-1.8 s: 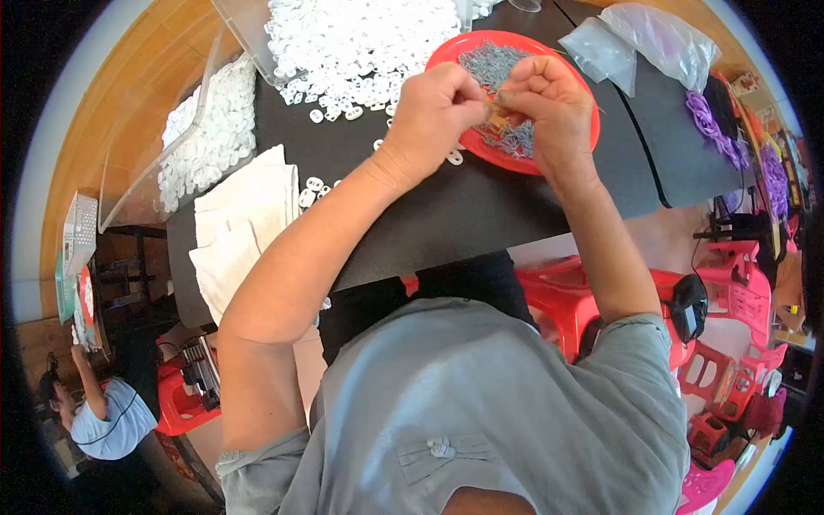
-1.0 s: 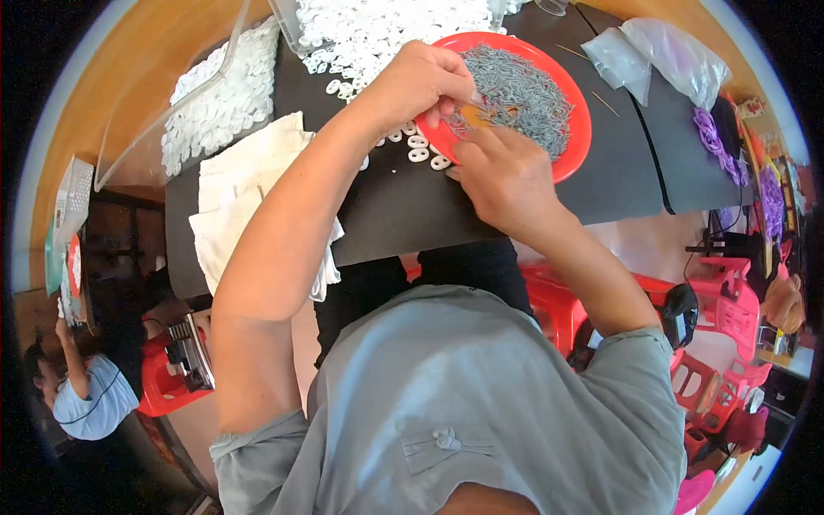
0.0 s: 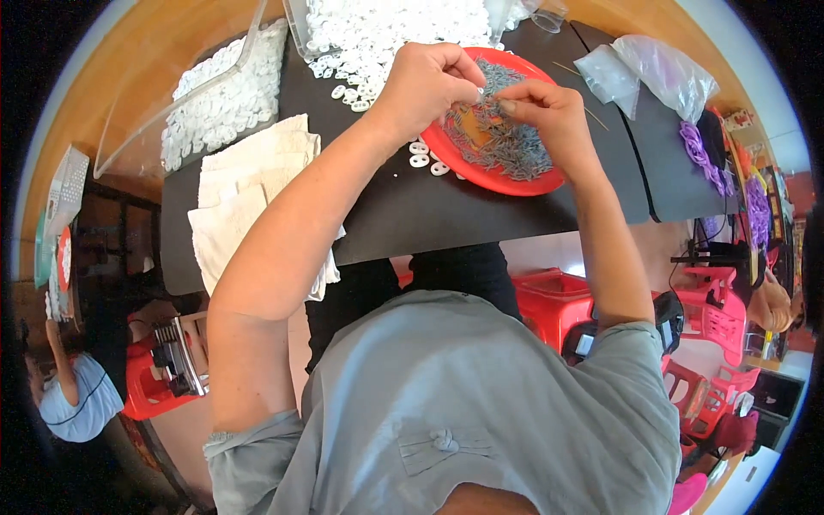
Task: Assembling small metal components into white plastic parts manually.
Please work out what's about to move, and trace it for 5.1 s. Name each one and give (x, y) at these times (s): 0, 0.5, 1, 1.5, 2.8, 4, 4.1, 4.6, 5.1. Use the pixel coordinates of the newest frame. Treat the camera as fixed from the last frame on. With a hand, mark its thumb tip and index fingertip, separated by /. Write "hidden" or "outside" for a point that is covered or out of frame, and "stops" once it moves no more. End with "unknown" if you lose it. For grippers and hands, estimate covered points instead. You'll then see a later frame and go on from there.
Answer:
white oval two-hole plastic part: (479, 93) (486, 82) (489, 71) (473, 63) (408, 68) (406, 72) (407, 69) (412, 74) (406, 83)
small gray metal pin: (496, 98) (495, 82) (496, 69) (480, 62) hidden hidden hidden hidden hidden
left hand: (475, 92)/(477, 87) (473, 79)/(478, 79) (491, 75)/(493, 78) (464, 58)/(467, 64) (399, 64)/(402, 68) (401, 73)/(404, 78) (401, 70)/(406, 75) (411, 76)/(410, 83) (408, 84)/(406, 92)
right hand: (507, 107)/(500, 100) (508, 80)/(503, 73) (504, 67)/(498, 63) (494, 61)/(489, 68) (424, 65)/(424, 70) (417, 72)/(416, 71) (418, 72)/(417, 71) (430, 76)/(429, 70) (421, 84)/(421, 80)

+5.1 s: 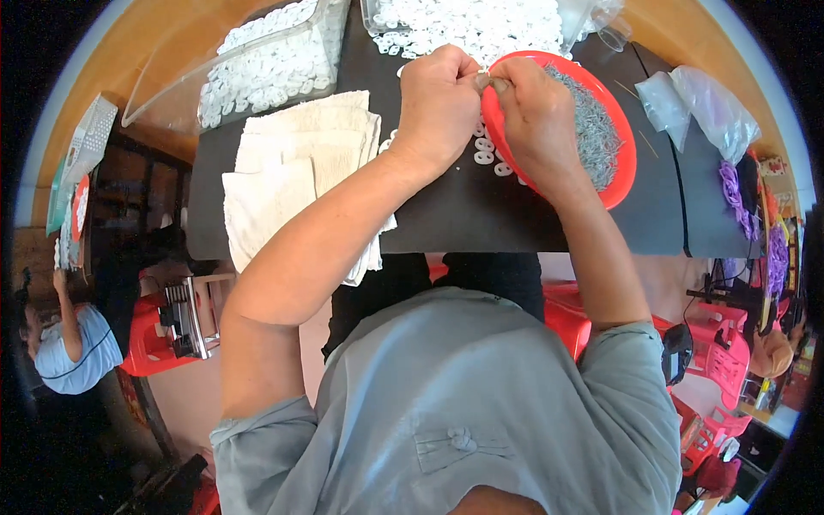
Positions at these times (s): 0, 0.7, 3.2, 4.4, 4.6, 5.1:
white oval two-hole plastic part: hidden hidden hidden (451, 145) (443, 149) (489, 104)
left hand: (483, 76)/(480, 84) (462, 46)/(461, 55) (453, 27)/(453, 36) (458, 35)/(458, 39) (455, 35)/(456, 41) (465, 44)/(468, 55)
right hand: (498, 79)/(498, 75) (538, 336)/(518, 272) (465, 249)/(468, 224) (465, 143)/(460, 137) (458, 144)/(457, 140) (495, 109)/(499, 105)

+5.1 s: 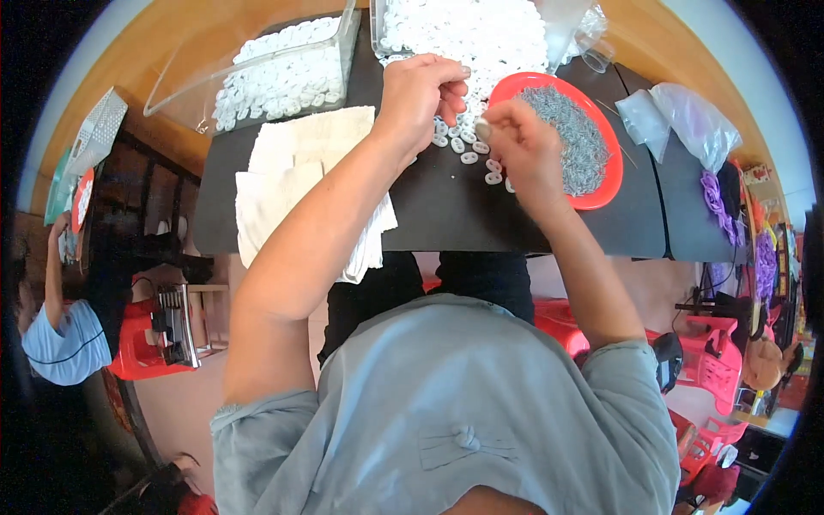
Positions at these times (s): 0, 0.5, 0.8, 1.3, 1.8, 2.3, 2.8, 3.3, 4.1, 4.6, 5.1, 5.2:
white oval two-hole plastic part: hidden (469, 68) (473, 73) (477, 80) stops
white oval two-hole plastic part: (482, 122) (486, 64) (488, 66) (489, 69) (497, 67) (484, 75) (483, 79) (484, 81) (486, 76) stops
left hand: (462, 68)/(464, 78) (463, 68)/(462, 76) (467, 73)/(467, 83) (476, 82)/(473, 93) (474, 79)/(471, 89) (474, 77)/(472, 87) (473, 76)/(475, 87) (470, 72)/(477, 84) (468, 71)/(476, 81) (477, 82)/(474, 90) (474, 84)/(468, 91) (474, 87)/(465, 94)
right hand: (486, 126)/(490, 123) (491, 66)/(488, 65) (490, 71)/(488, 66) (496, 72)/(493, 69) (502, 71)/(498, 65) (490, 78)/(482, 71) (489, 80)/(481, 78) (496, 77)/(484, 72) (493, 79)/(483, 74) (501, 75)/(491, 72) stops

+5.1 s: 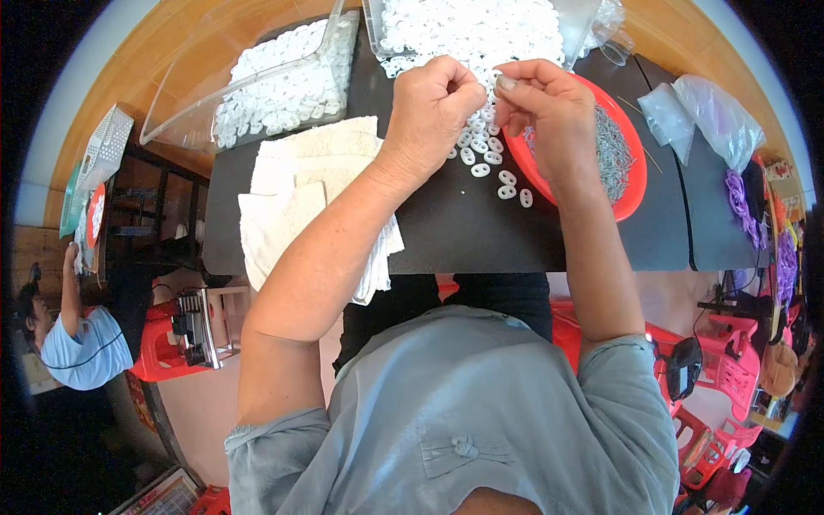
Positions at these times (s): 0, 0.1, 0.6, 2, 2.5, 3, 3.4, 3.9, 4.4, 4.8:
left hand: (480, 88)/(473, 96) (480, 92)/(470, 100) (484, 87)/(480, 95) (504, 101)/(501, 75) (500, 104)/(489, 85) (499, 97)/(489, 87) (498, 87)/(488, 77) (480, 85)/(478, 94) (488, 80)/(483, 83) (503, 99)/(496, 79)
right hand: (506, 82)/(496, 75) (508, 80)/(498, 75) (505, 80)/(494, 78) (508, 78)/(498, 95) (505, 83)/(495, 105) (503, 85)/(495, 106) (502, 78)/(492, 90) (502, 79)/(494, 89) (509, 75)/(498, 87) (513, 80)/(496, 99)

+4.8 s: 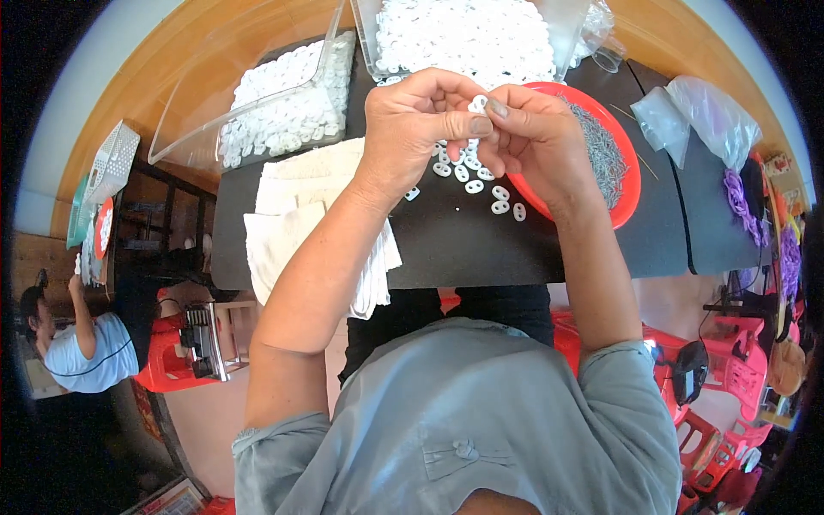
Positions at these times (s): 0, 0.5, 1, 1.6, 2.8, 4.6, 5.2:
white oval two-hole plastic part: (478, 106) (476, 113) (479, 94) (471, 104) (466, 90) (490, 115) (489, 111)
white oval two-hole plastic part: (519, 211) (519, 211) (519, 211) (519, 211) (519, 211) (509, 116) (503, 106)
left hand: (490, 117)/(483, 98) (491, 122)/(481, 105) (479, 99)/(478, 99) (461, 104)/(463, 115) (458, 85)/(461, 101) (482, 115)/(485, 129) (483, 109)/(483, 122)
right hand: (499, 98)/(484, 117) (494, 107)/(486, 129) (493, 92)/(486, 105) (488, 99)/(484, 105) (484, 82)/(485, 83) (519, 112)/(514, 109) (513, 104)/(507, 100)

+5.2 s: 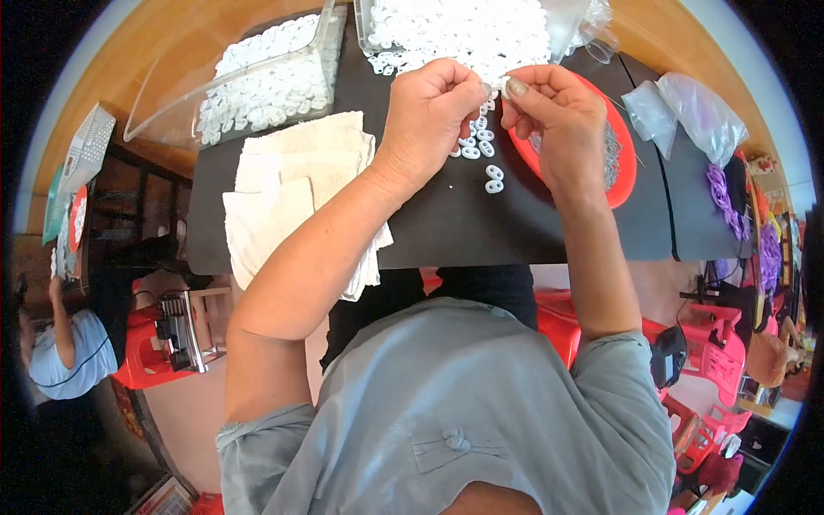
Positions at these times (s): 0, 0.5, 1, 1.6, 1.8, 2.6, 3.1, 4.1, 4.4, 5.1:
white oval two-hole plastic part: (505, 85) (487, 75) (499, 72) (501, 86) (498, 82) (498, 92) (497, 93) (506, 79) hidden hidden
left hand: (484, 86)/(482, 100) (475, 82)/(473, 94) (491, 79)/(490, 74) (504, 101)/(504, 78) (499, 95)/(499, 75) (504, 115)/(503, 80) (507, 112)/(500, 84) (480, 80)/(470, 61) (411, 73)/(403, 79) (400, 172)/(399, 156)
right hand: (514, 83)/(508, 80) (496, 76)/(488, 75) (514, 68)/(500, 82) (516, 76)/(501, 97) (513, 83)/(498, 96) (516, 84)/(500, 97) (515, 87)/(496, 102) (514, 70)/(503, 85) outside (520, 177)/(518, 169)

